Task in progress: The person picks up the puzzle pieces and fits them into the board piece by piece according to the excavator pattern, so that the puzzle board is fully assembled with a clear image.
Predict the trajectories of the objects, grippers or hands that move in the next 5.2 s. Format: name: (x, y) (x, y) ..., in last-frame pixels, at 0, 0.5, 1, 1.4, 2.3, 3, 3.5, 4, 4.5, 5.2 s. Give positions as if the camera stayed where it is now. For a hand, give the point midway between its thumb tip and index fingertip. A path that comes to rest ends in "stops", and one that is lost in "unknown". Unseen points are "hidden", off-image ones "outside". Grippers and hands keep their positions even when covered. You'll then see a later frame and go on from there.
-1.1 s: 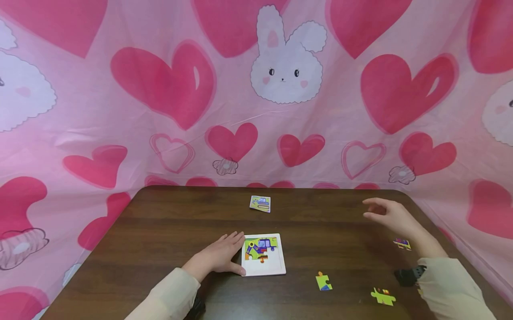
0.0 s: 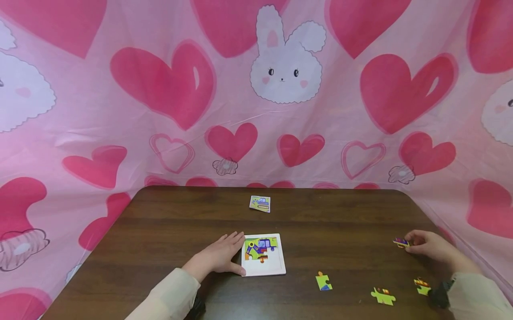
purple excavator body puzzle piece: (402, 243) (402, 243) (388, 231) (354, 218) (290, 234) (271, 252) stops
right hand: (410, 249) (412, 248) (395, 236) (361, 224) (297, 240) (276, 259) (274, 261) (275, 261) (286, 260) (321, 283)

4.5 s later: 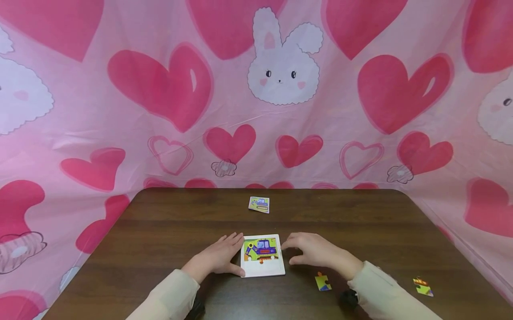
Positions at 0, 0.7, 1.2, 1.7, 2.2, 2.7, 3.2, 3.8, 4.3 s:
green puzzle piece with blue triangle: (322, 283) (322, 283) (322, 283) (319, 280) (290, 267) (258, 267) (250, 265) stops
right hand: (285, 261) (320, 284) (327, 290) (323, 286) (295, 275) (264, 272) (256, 271) (251, 273) (251, 274)

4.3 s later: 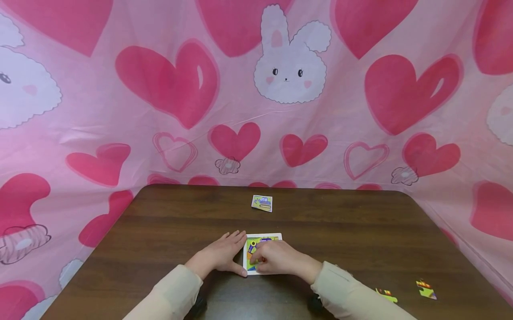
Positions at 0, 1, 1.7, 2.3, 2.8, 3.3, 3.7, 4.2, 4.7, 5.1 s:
lime green puzzle piece with orange edge: (387, 296) (387, 296) (387, 296) (385, 298) (386, 293) (365, 273) (327, 254) (289, 257) (268, 265) (263, 264)
right hand: (254, 272) (297, 257) (351, 268) (385, 294) (390, 298) (368, 277) (330, 258) (292, 263) (268, 272) (264, 273)

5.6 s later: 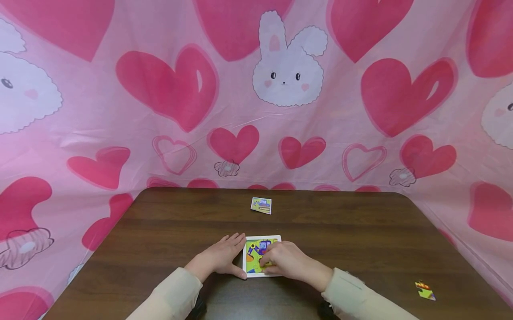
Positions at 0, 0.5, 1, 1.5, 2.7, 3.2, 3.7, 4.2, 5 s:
green corner puzzle piece with orange track: (425, 291) (425, 291) (425, 291) (425, 291) (425, 291) (425, 291) (424, 289) (423, 288) (379, 252)
right hand: (262, 275) (263, 275) (264, 275) (264, 276) (352, 243) (397, 259) unknown

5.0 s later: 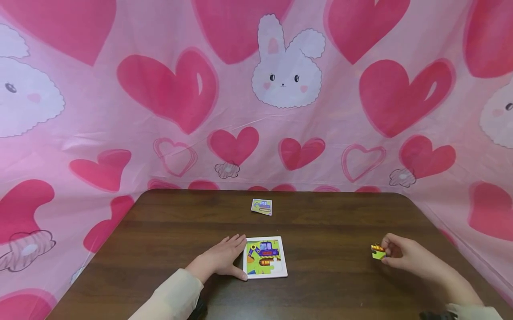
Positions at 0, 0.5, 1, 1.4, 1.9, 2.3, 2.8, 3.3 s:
green corner puzzle piece with orange track: (378, 252) (345, 237) (319, 236) (296, 244) (279, 262) (275, 266) stops
right hand: (387, 259) (352, 245) (326, 243) (302, 251) (283, 267) (280, 272) stops

